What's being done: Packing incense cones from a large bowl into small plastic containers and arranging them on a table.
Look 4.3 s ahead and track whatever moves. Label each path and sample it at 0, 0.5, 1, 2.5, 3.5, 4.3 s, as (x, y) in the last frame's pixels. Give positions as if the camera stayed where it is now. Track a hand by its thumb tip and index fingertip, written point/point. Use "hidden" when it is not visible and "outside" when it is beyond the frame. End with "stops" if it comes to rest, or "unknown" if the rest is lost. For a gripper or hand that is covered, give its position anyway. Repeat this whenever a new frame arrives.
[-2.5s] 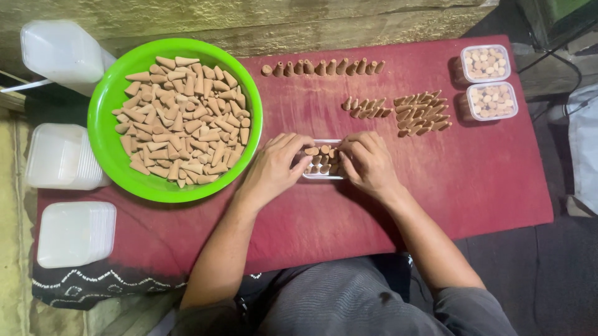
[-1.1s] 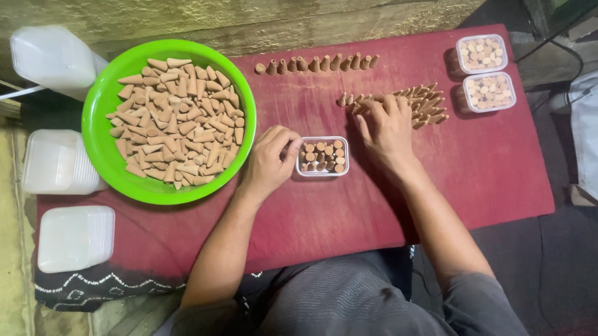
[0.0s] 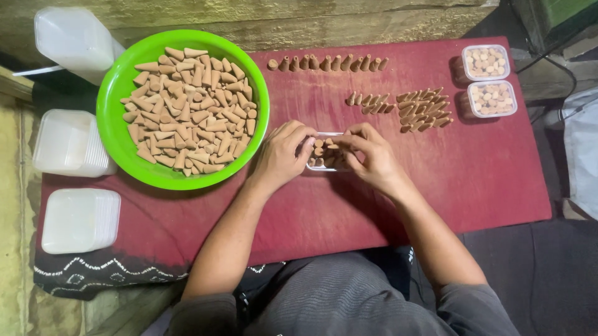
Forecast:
tan incense cone: (366, 100) (366, 100) (366, 100) (370, 100) (345, 147) (341, 149)
left hand: (313, 140)/(316, 138) (309, 154)/(316, 153) (308, 152)/(315, 148) (303, 140)/(316, 138) (328, 170)/(334, 151) (328, 174)/(334, 158)
right hand: (345, 150)/(338, 140) (343, 151)/(337, 140) (330, 158)/(332, 155) (373, 105)/(379, 106) (352, 158)/(345, 145) (342, 157)/(339, 147)

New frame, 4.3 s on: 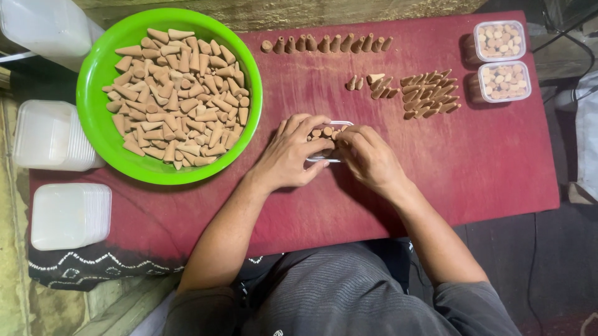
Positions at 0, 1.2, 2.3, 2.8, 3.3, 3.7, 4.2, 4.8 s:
tan incense cone: hidden hidden hidden hidden hidden hidden (378, 75) (310, 125)
tan incense cone: hidden hidden hidden hidden hidden (413, 87) (427, 87) (392, 113)
left hand: (325, 165)/(331, 148) (325, 162)/(329, 141) (363, 74)/(365, 71) (380, 81)/(384, 74) (368, 75)/(371, 76) (383, 98)/(383, 86) (374, 84)/(377, 72) (313, 130)/(320, 121)
right hand: (339, 147)/(337, 137) (343, 153)/(339, 143) (396, 91)/(399, 87) (394, 97)/(399, 97) (393, 98)/(400, 96) (405, 94)/(414, 93) (427, 89)/(431, 88) (393, 119)/(392, 105)

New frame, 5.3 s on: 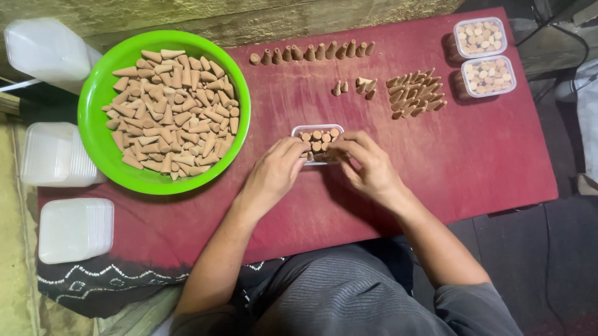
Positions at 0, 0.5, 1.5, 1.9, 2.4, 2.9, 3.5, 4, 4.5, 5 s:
tan incense cone: (333, 152) (316, 158) (318, 157) hidden hidden hidden hidden hidden hidden hidden
tan incense cone: (370, 95) (370, 95) (370, 95) (378, 102) (332, 154) (332, 155) (327, 157) stops
tan incense cone: (345, 87) (345, 87) (345, 87) (345, 87) (345, 87) (345, 87) (345, 87) (345, 87) (307, 89) (287, 129)
left hand: (305, 160)/(309, 152) (306, 166)/(303, 163) (305, 158)/(295, 128) (313, 168)/(315, 146) (313, 169)/(315, 154) (312, 169)/(314, 152) (279, 145)/(296, 144) (337, 93)/(343, 73) (310, 96)/(305, 93) (295, 139)/(293, 123)
right hand: (336, 158)/(331, 144) (319, 161)/(317, 156) (383, 106)/(390, 103) (378, 102)/(387, 101) (334, 158)/(332, 147) (335, 159)/(336, 150) (369, 91)/(374, 81) (384, 85)/(388, 80) (361, 97)/(360, 100) (353, 118)/(348, 114)

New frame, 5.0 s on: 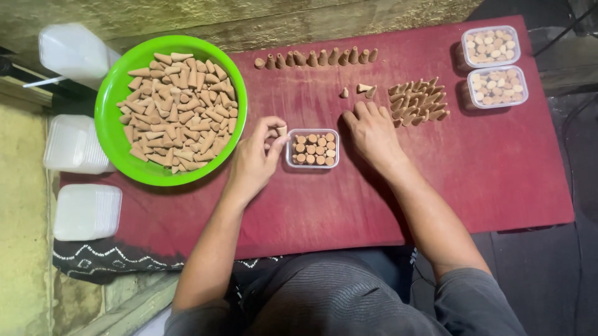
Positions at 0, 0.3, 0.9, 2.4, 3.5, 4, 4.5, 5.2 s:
tan incense cone: (279, 131) (291, 136) (294, 140) (290, 141) hidden hidden hidden hidden
tan incense cone: (345, 92) (345, 92) (345, 92) (345, 92) (297, 158) (293, 163) stops
left hand: (286, 141)/(285, 125) (293, 142)/(294, 134) (287, 140)/(293, 136) (288, 151)/(292, 138) (295, 174)/(299, 126) (290, 173)/(298, 125) (290, 174)/(298, 125) (298, 181)/(301, 154)
right hand: (353, 124)/(350, 120) (354, 125)/(351, 118) (350, 129)/(355, 124) (376, 101)/(375, 88) (301, 159)/(295, 152) (301, 162)/(292, 161) (302, 163)/(290, 162) (378, 106)/(380, 105)

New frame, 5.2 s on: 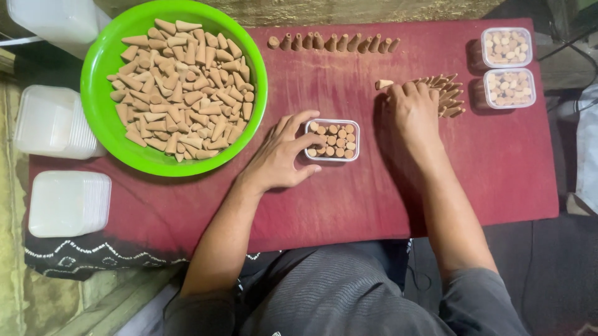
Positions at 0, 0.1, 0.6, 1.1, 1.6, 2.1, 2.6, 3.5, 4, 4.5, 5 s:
tan incense cone: (389, 91) (389, 99) (330, 143) (323, 145) (322, 145) (322, 145) hidden hidden hidden hidden hidden
tan incense cone: (383, 84) (383, 84) (383, 84) (383, 84) (383, 84) (378, 83) (355, 111) (326, 134) hidden hidden hidden
left hand: (317, 173)/(324, 145) (317, 170)/(325, 146) (317, 163)/(322, 155) (316, 167)/(320, 152) (308, 158)/(320, 137) (313, 157)/(318, 139) (322, 155)/(327, 136) (325, 155)/(325, 134) (320, 166)/(321, 138) stops
right hand: (394, 98)/(396, 97) (389, 109)/(389, 104) (331, 150)/(332, 137) (324, 148)/(325, 144) (352, 127)/(351, 122) (374, 96)/(371, 89) (350, 114)/(353, 106) (329, 140)/(331, 137) (335, 142)/(338, 140) (337, 137)/(333, 137) (341, 146)/(331, 145)

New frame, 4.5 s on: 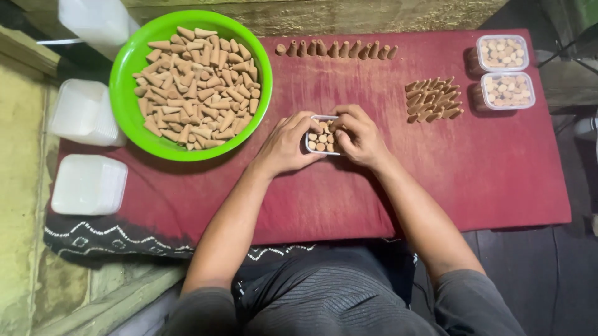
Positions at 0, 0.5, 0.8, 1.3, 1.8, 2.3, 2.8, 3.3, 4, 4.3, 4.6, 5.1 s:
small clear plastic container of cones: (325, 135) (324, 142) (325, 140) (324, 140) (328, 131) (328, 127) (314, 132) stops
tan incense cone: hidden hidden hidden hidden hidden hidden hidden hidden (212, 84) (222, 76) (223, 68) hidden
left hand: (323, 159)/(319, 131) (324, 161)/(320, 137) (324, 161)/(319, 136) (324, 159)/(319, 135) (315, 148)/(327, 123) (317, 148)/(326, 124) (280, 170)/(281, 137) (154, 130)/(166, 120) (167, 126)/(177, 121) stops
right hand: (337, 131)/(333, 131) (340, 138)/(331, 137) (341, 138)/(331, 138) (338, 139)/(331, 127) (340, 126)/(338, 106) (341, 117)/(335, 108) (359, 120)/(354, 112) (232, 100)/(232, 96) (222, 93)/(208, 75) (229, 79)/(215, 60) (231, 72)/(216, 57) (229, 102)/(229, 90)

